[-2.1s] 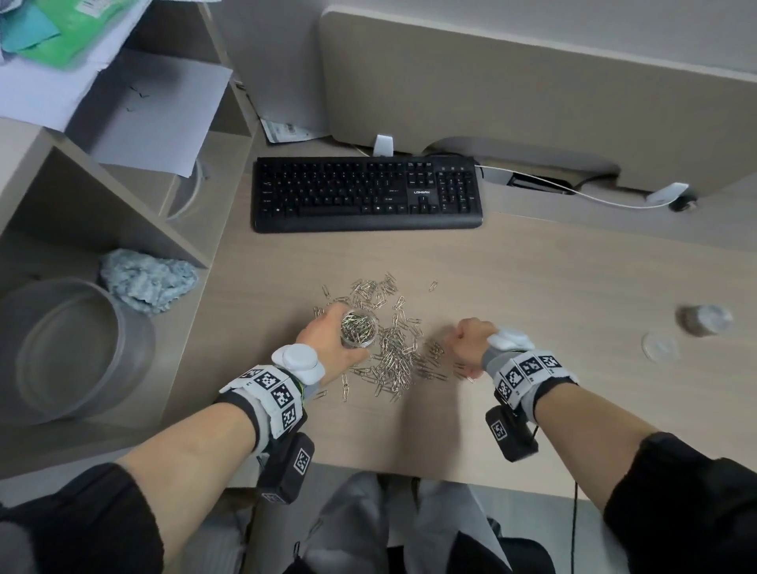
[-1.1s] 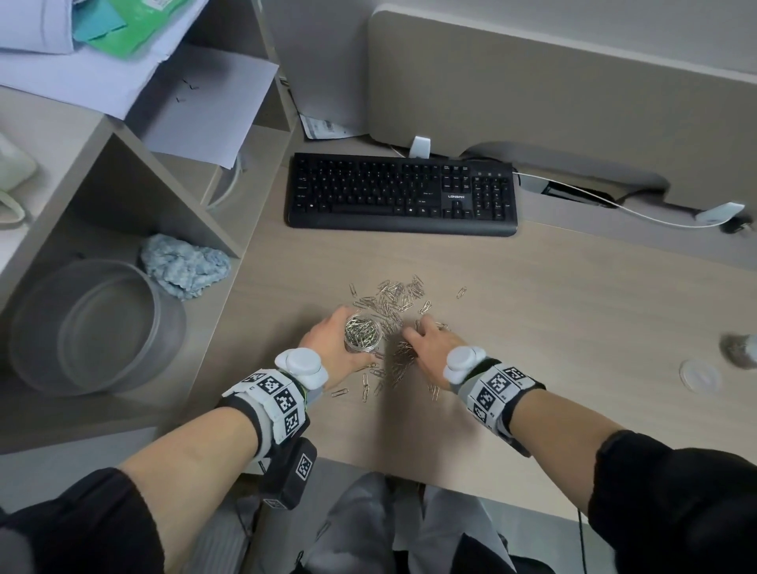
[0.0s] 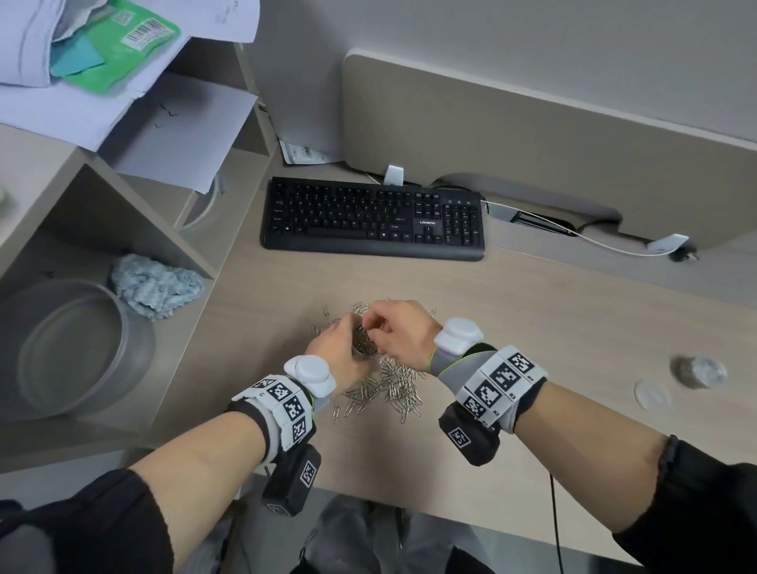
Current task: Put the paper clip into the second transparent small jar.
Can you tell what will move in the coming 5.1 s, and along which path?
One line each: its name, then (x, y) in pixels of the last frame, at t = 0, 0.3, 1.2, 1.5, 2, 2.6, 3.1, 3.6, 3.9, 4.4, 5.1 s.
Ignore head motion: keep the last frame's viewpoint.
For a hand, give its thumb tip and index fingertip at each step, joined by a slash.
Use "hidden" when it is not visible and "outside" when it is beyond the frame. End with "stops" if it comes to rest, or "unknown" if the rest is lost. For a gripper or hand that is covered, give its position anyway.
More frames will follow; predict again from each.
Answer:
small clear jar filled with paper clips: (363, 341) (364, 342) (334, 361) (324, 362) (336, 356) (358, 336) (357, 328) (365, 323) (361, 325) (326, 325) (317, 333)
pile of silver paper clips: (390, 382) (390, 382) (370, 366) (349, 351) (372, 380) (372, 380) (372, 380) (372, 380) (372, 380) (372, 380) (355, 368)
left hand: (375, 364)/(363, 331) (379, 364)/(361, 329) (347, 384)/(326, 344) (334, 386)/(317, 346) (346, 378)/(327, 339) (370, 357)/(357, 323) (371, 351)/(356, 317) (379, 350)/(359, 309) (376, 350)/(357, 315) (339, 347)/(323, 315) (329, 355)/(308, 324)
right hand: (375, 332)/(365, 331) (382, 324)/(367, 325) (377, 376)/(400, 347) (364, 394)/(371, 352) (395, 360)/(382, 356) (366, 327)/(358, 324) (376, 307)/(357, 315) (382, 295)/(373, 291) (360, 320)/(374, 302) (402, 318)/(418, 311) (378, 349)/(357, 325)

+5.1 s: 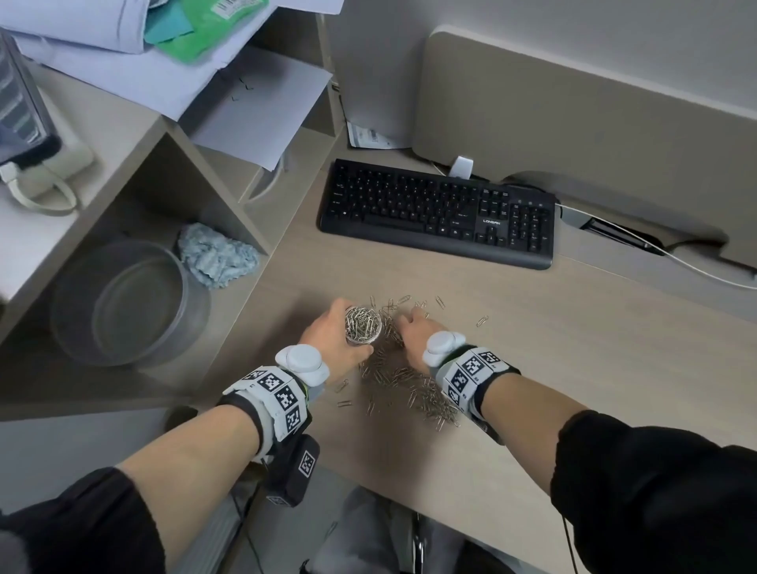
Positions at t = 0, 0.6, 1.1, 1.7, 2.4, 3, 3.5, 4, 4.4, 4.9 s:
small clear jar filled with paper clips: (362, 324) (398, 333) (415, 323) (403, 318) (395, 313) (377, 315) (368, 327) (365, 333) (372, 339) (407, 327)
pile of silver paper clips: (397, 367) (418, 379) (418, 379) (418, 379) (418, 379) (418, 379) (418, 379) (409, 370) (424, 382) (424, 382)
left hand: (372, 349)/(354, 314) (404, 357)/(392, 317) (427, 348)/(410, 307) (413, 340)/(395, 303) (404, 338)/(387, 298) (387, 339)/(368, 299) (374, 353)/(358, 313) (373, 357)/(357, 318) (376, 364)/(366, 325) (415, 352)/(400, 310)
right hand: (421, 349)/(402, 321) (444, 323)/(442, 313) (430, 318)/(421, 312) (413, 301)/(407, 301) (411, 286)/(417, 296) (492, 312)/(503, 314) (431, 328)/(434, 326) (423, 387)/(421, 354) (440, 357)/(431, 350) (423, 307)/(416, 304)

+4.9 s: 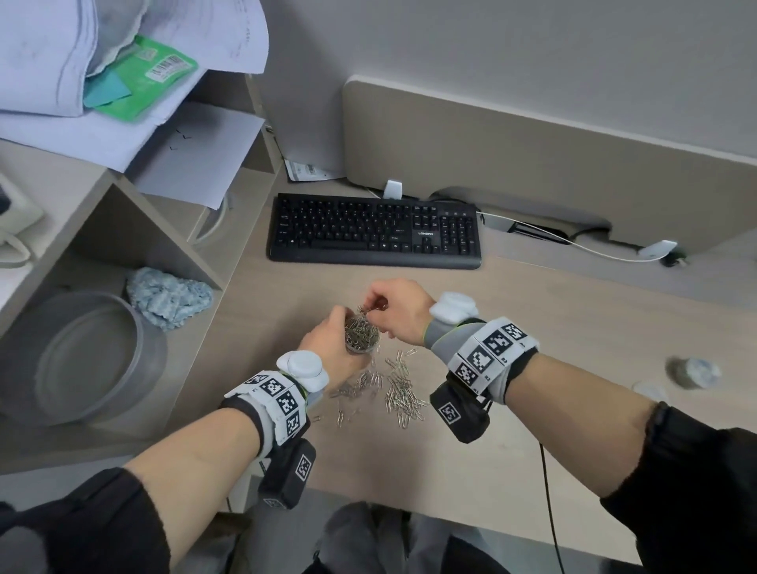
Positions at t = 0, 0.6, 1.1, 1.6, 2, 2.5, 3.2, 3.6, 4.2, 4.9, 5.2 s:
small clear jar filled with paper clips: (361, 335) (386, 327) (397, 322) (401, 323) (402, 325) (399, 317) (395, 319) (401, 320) (410, 319) (425, 318) (427, 318)
left hand: (371, 356)/(353, 321) (399, 353)/(378, 312) (410, 346)/(391, 309) (413, 347)/(395, 310) (410, 349)/(396, 313) (408, 342)/(393, 306) (409, 343)/(391, 308) (413, 345)/(395, 308) (420, 344)/(404, 308) (436, 345)/(421, 308) (437, 344)/(421, 307)
right hand: (371, 313)/(365, 312) (403, 305)/(390, 307) (397, 309)/(405, 294) (409, 305)/(411, 302) (399, 311)/(410, 309) (406, 300)/(413, 310) (403, 318)/(415, 313) (415, 318)/(422, 316) (426, 304)/(431, 308) (412, 316)/(433, 303) (421, 313)/(436, 309)

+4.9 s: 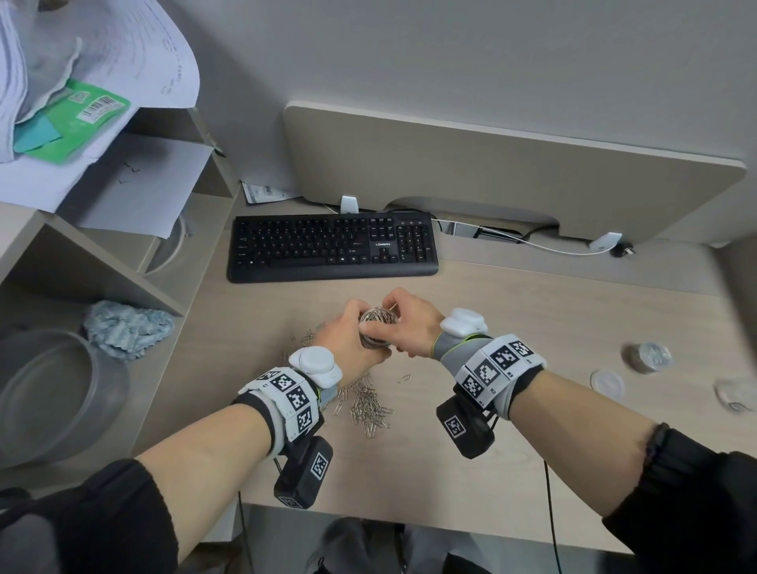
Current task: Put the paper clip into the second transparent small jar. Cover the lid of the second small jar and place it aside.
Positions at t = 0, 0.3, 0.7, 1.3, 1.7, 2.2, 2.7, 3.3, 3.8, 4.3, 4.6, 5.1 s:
small clear jar filled with paper clips: (376, 327) (377, 326) (383, 327) (407, 331) (413, 332) (398, 337) (411, 339) (516, 326) (577, 337) (562, 327) (550, 307) (539, 295)
round clear plastic lid: (607, 383) (607, 383) (607, 383) (607, 383) (607, 383) (607, 383) (607, 383) (611, 381) (615, 380) (613, 333) (582, 300) (552, 292)
left hand: (388, 352)/(372, 317) (388, 351)/(371, 316) (396, 352)/(376, 316) (418, 356)/(401, 319) (426, 358)/(407, 320) (410, 363)/(392, 324) (422, 367)/(405, 327) (530, 351)/(512, 314) (590, 360)/(570, 324) (574, 349)/(558, 314) (567, 331)/(551, 295) (552, 324)/(538, 290)
right hand: (362, 326)/(385, 311) (369, 322)/(386, 316) (394, 311)/(397, 319) (421, 317)/(420, 323) (429, 314)/(430, 323) (385, 330)/(404, 325) (428, 318)/(420, 327) (558, 307)/(556, 318) (607, 395)/(619, 375) (606, 343)/(600, 321) (571, 313)/(571, 279) (551, 312)/(542, 277)

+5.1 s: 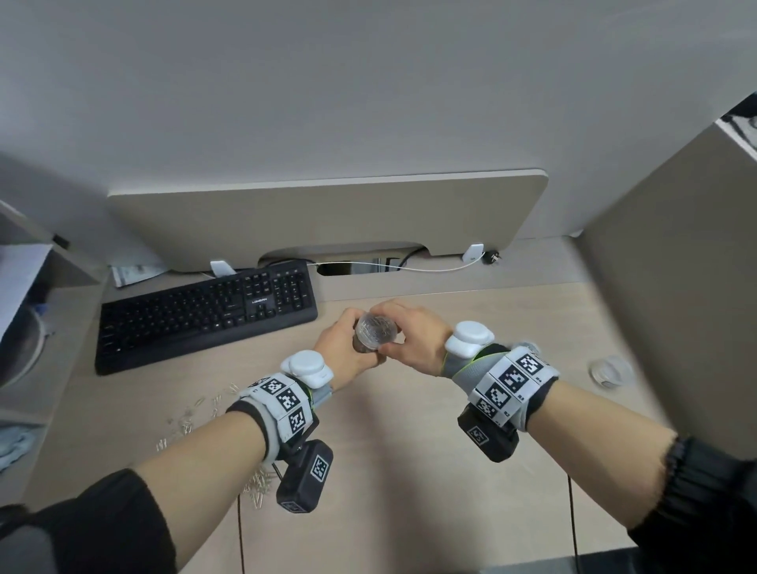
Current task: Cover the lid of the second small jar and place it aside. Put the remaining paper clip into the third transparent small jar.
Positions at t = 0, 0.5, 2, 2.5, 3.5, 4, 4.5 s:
small clear jar filled with paper clips: (373, 333) (375, 326) (497, 358) (484, 353) stops
round clear plastic lid: (376, 329) (381, 320) (497, 357) (483, 352) stops
empty small clear jar: (609, 373) (609, 373) hidden (584, 360) (450, 346) (424, 374) (355, 382)
round clear plastic lid: (616, 372) (616, 372) hidden hidden (479, 335) (504, 401) (487, 411)
left hand: (388, 358)/(373, 327) (389, 349)/(377, 316) (499, 378)/(490, 346) (481, 372)/(473, 340) (463, 372)/(452, 348) (436, 389)/(418, 374) (365, 402)/(345, 377)
right hand: (382, 348)/(373, 315) (374, 333)/(379, 301) (576, 358)/(591, 341) (586, 360)/(590, 351) (464, 357)/(456, 332) (494, 403)/(506, 398) (435, 398)/(453, 386)

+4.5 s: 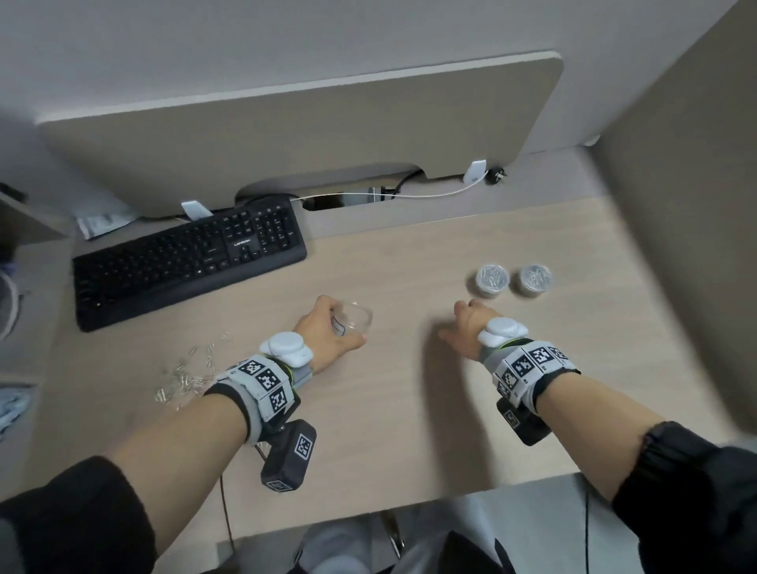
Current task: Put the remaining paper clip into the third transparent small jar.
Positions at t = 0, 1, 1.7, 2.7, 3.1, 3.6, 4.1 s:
empty small clear jar: (351, 318) (92, 450) (89, 475) (17, 520) outside outside (12, 512)
round clear plastic lid: (497, 337) (450, 367) hidden hidden hidden hidden hidden
pile of silver paper clips: (187, 381) (187, 381) (187, 381) (187, 381) (187, 381) (203, 384) (215, 403)
left hand: (363, 338)/(340, 313) (173, 438)/(140, 423) (171, 454)/(134, 454) (111, 490)/(74, 492) (96, 496)/(59, 499) (98, 494)/(61, 493) (107, 484)/(72, 484)
right hand: (439, 329)/(458, 317) (237, 417)/(243, 411) (239, 441)/(244, 448) (166, 431)/(156, 431) (170, 426)/(164, 428) (179, 452)/(160, 422) (180, 425)/(167, 393)

